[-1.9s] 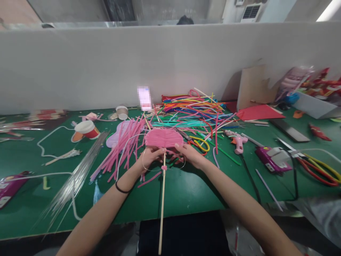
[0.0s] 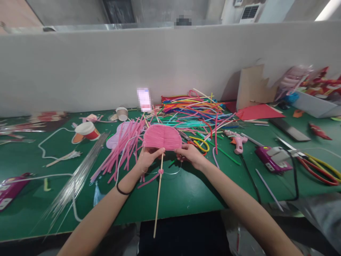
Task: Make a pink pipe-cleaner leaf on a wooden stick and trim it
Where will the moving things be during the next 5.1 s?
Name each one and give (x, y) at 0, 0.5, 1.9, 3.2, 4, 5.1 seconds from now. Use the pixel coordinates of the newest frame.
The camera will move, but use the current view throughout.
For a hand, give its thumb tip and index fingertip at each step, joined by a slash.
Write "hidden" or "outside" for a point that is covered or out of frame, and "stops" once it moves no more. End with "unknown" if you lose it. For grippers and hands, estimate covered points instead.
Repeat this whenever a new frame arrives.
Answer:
pink pipe-cleaner leaf on wooden stick: (163, 138) (158, 136) (157, 144) (154, 141) stops
left hand: (165, 150)/(164, 152) (161, 146)/(161, 149) (161, 147)/(161, 156) (158, 143)/(159, 153) (164, 152)/(166, 155) (162, 149)/(163, 153)
right hand: (172, 151)/(176, 154) (177, 144)/(177, 148) (178, 144)/(177, 150) (173, 154)/(172, 160) (175, 148)/(177, 152) (176, 142)/(174, 146)

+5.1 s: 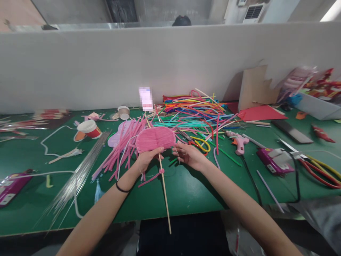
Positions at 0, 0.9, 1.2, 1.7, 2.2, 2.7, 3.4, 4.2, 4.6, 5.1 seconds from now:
left hand: (163, 148)/(164, 153) (162, 146)/(164, 152) (162, 145)/(164, 151) (163, 147)/(168, 153) (168, 149)/(171, 157) (169, 152)/(172, 158) (169, 152)/(171, 159) (167, 148)/(171, 159) (165, 145)/(169, 159) (165, 145)/(169, 158)

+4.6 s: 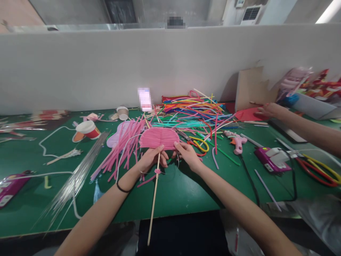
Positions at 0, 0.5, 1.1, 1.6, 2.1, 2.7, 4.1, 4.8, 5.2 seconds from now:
left hand: (164, 146)/(168, 159) (164, 145)/(168, 158) (163, 144)/(166, 156) (163, 145)/(164, 153) stops

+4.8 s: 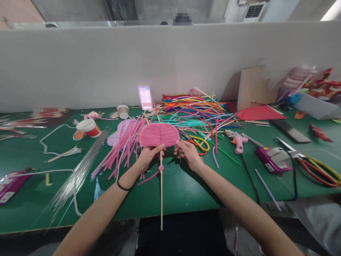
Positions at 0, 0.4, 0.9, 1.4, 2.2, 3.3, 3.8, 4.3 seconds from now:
pink pipe-cleaner leaf on wooden stick: (159, 136) (159, 136) (160, 135) (164, 140) (174, 155) (167, 145) (169, 144) (167, 147)
left hand: (164, 146)/(165, 150) (165, 146)/(165, 150) (163, 144)/(164, 149) (167, 149)/(166, 154) (168, 156)/(166, 167) (162, 148)/(165, 141) (161, 144)/(153, 131) (162, 142)/(160, 139)
right hand: (176, 142)/(176, 147) (176, 142)/(176, 147) (176, 142)/(174, 148) (176, 142)/(173, 146) (178, 142)/(175, 142) (181, 138)/(175, 136) (182, 137)/(179, 136) (173, 143)/(170, 142)

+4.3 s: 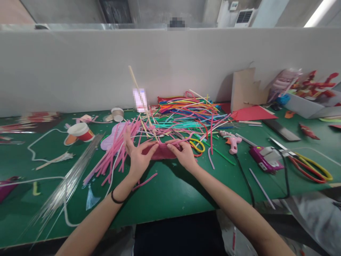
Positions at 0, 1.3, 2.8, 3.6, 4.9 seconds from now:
pink pipe-cleaner leaf on wooden stick: (163, 150) (165, 153) (146, 128) (158, 135) (159, 129)
right hand: (168, 146)/(165, 144) (177, 139)/(174, 138) (156, 118)/(155, 120) (163, 103)/(165, 100) (168, 103)/(167, 105)

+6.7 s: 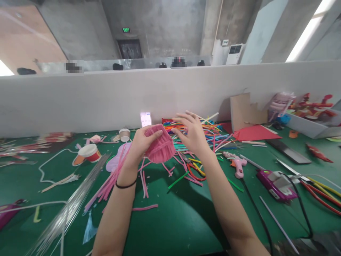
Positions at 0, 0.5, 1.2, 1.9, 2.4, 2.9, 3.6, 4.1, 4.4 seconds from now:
pink pipe-cleaner leaf on wooden stick: (160, 144) (156, 138) (159, 135) (158, 127) (160, 125) (144, 121) (147, 123) (146, 122) (144, 123)
left hand: (163, 132)/(162, 130) (151, 123)/(153, 122) (157, 126)/(156, 125) (156, 131)/(159, 127) (148, 122)/(154, 122) (142, 120)/(138, 119) (146, 126)/(139, 122) (141, 125)/(135, 120) (138, 125)/(131, 121)
right hand: (174, 128)/(171, 122) (170, 129)/(170, 128) (169, 126)/(170, 131) (176, 122)/(173, 125) (173, 125)/(173, 124) (164, 138)/(162, 134) (165, 133)/(165, 140) (168, 133)/(165, 137) (165, 134)/(163, 139)

